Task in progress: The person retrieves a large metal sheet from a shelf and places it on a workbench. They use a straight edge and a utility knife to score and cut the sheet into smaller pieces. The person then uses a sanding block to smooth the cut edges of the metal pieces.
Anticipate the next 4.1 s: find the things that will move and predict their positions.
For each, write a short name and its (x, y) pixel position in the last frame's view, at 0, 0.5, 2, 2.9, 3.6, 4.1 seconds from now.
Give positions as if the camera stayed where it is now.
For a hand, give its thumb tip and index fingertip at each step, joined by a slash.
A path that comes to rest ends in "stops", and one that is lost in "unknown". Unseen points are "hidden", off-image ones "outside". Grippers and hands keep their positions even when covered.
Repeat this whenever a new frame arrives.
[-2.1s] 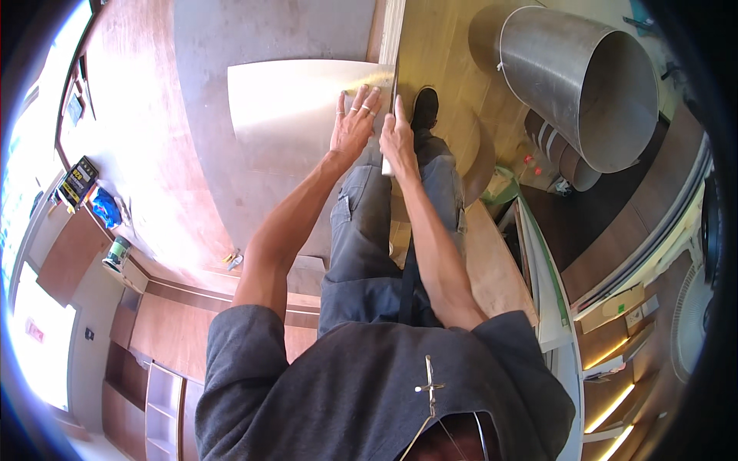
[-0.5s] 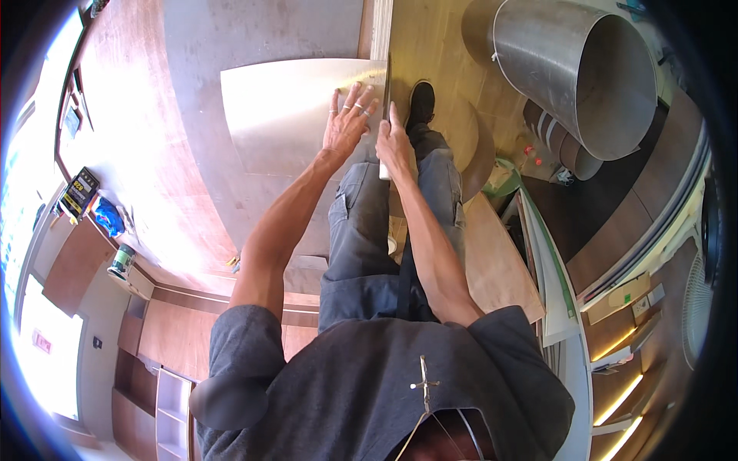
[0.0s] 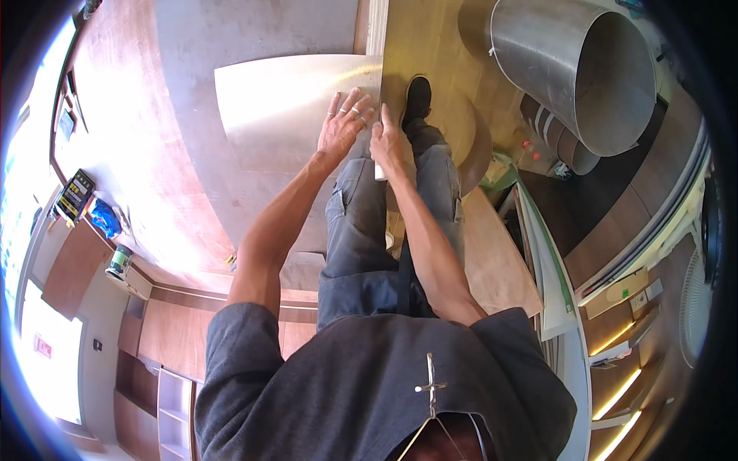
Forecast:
metal file with pale handle: (382, 121) (380, 131) (377, 135) (395, 139) (380, 137) (381, 144)
right hand: (379, 124)/(387, 108) (376, 136)/(386, 118) (373, 130)/(384, 111) (388, 149)/(401, 126) (374, 140)/(385, 120) (376, 144)/(387, 124)

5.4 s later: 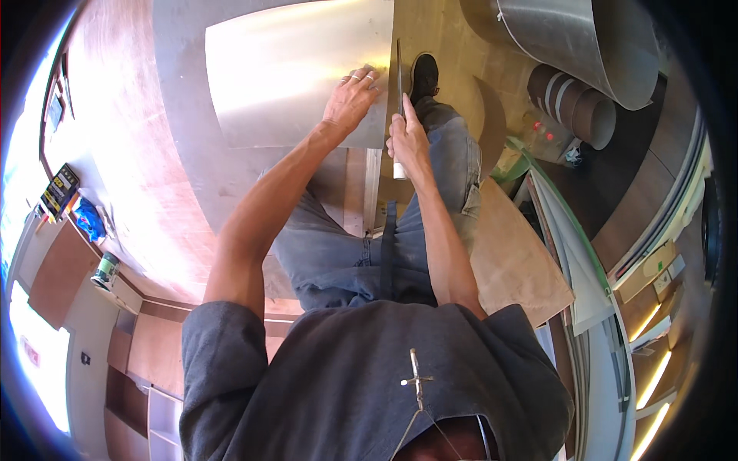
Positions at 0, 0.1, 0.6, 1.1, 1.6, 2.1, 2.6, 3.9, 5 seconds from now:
metal file with pale handle: (400, 106) (399, 106) (390, 112) (392, 113) (387, 120) (390, 127) (385, 128) (403, 108) (386, 141)
left hand: (372, 102)/(378, 90) (371, 105)/(379, 90) (368, 107)/(379, 88) (369, 109)/(380, 91) (369, 107)/(380, 89) (368, 104)/(380, 88) (368, 106)/(380, 90) (372, 128)/(378, 112) (370, 130)/(378, 112)
right hand: (395, 117)/(407, 99) (394, 117)/(405, 98) (386, 109)/(394, 88) (386, 111)/(395, 90) (383, 118)/(395, 98) (386, 128)/(395, 110) (383, 128)/(393, 108) (385, 118)/(409, 103) (383, 141)/(392, 121)

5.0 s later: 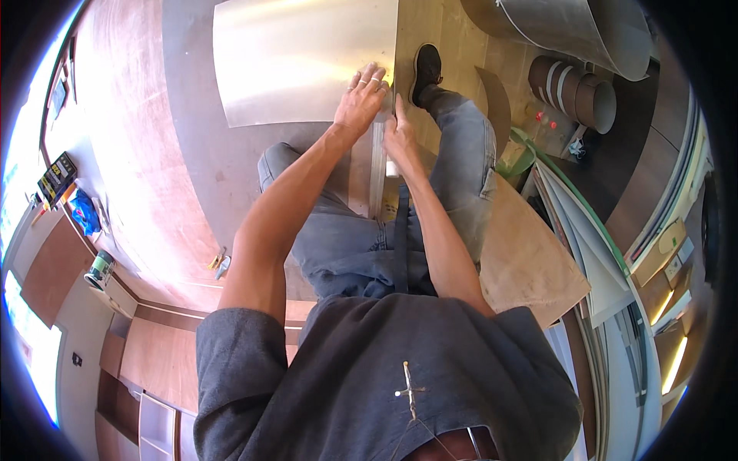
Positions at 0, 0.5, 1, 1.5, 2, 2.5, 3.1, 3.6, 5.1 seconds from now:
small shiny metal sheet: (304, 60) (304, 58) (304, 59) (303, 61) (303, 56) (299, 46) (297, 55) (298, 56) (301, 62)
metal file with pale handle: (393, 114) (396, 112) (392, 116) (397, 124) (390, 120) (394, 94) (375, 100) (372, 114) (389, 122)
right hand: (391, 113)/(399, 95) (392, 117)/(399, 100) (389, 123)/(397, 107) (392, 125)/(401, 108) (386, 127)/(394, 110) (378, 114)/(401, 99) (367, 106)/(392, 96) (367, 104)/(397, 95) (389, 138)/(394, 119)

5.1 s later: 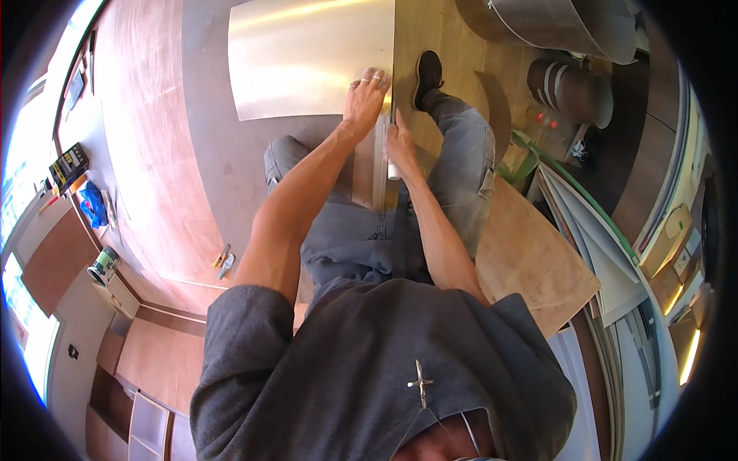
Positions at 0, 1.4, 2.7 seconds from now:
small shiny metal sheet: (311, 58) (303, 60) (353, 75)
metal file with pale handle: (393, 120) (305, 133) (312, 161)
left hand: (378, 97)/(389, 79) (252, 182)/(250, 181) (359, 194)/(393, 149)
right hand: (393, 130)/(398, 114) (338, 129)/(342, 107) (527, 155)/(499, 140)

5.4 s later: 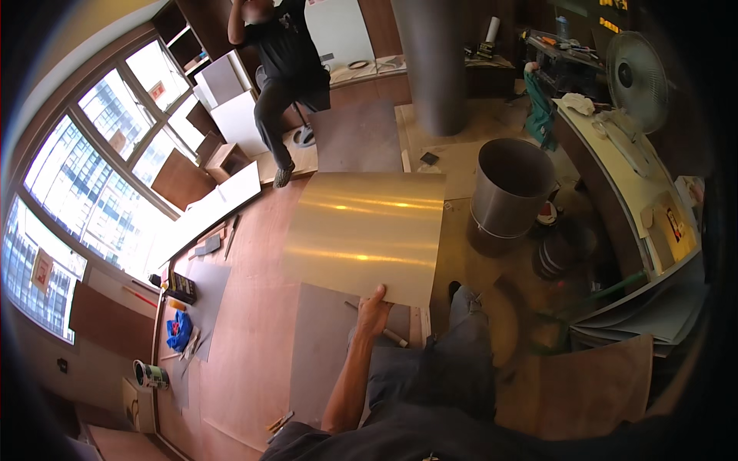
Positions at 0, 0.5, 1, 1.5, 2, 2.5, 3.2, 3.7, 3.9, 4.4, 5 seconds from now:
small shiny metal sheet: (364, 234) (372, 233) (381, 199) (415, 134) (406, 117) (388, 146) (397, 115) (380, 127) (383, 134) (417, 165) (409, 156)
left hand: (381, 286)/(384, 276) (385, 286)/(388, 273) (400, 245)/(401, 238) (436, 162)/(432, 159) (421, 131)/(419, 130) (399, 148)/(400, 148) (399, 118)/(400, 119) (387, 123)/(385, 131) (391, 120)/(392, 132) (415, 130)/(422, 144) (405, 128)/(409, 140)

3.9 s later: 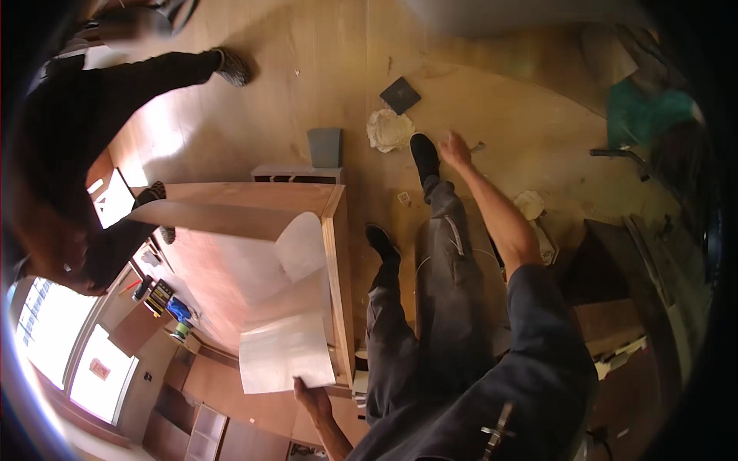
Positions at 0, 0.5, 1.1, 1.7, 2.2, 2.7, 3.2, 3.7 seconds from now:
small shiny metal sheet: (285, 343) (340, 329) (327, 334) (276, 352) (266, 373) (297, 375) (289, 388) (284, 386)
dark square sanding block: (400, 96) (398, 95) (406, 125) (364, 338) outside (382, 440) (348, 442) (332, 440)
left hand: (295, 376)/(299, 363) (331, 376)/(341, 370) (317, 381)/(324, 372) (284, 371)/(285, 363) (272, 388)/(270, 377) (299, 383)/(297, 376) (298, 393)/(296, 386) (292, 392)/(288, 383)
right hand: (440, 139)/(445, 131) (401, 103)/(419, 86) (410, 130)/(414, 123) (379, 344)/(372, 325) outside (402, 442)/(377, 438) (365, 447)/(342, 441) (344, 447)/(324, 438)

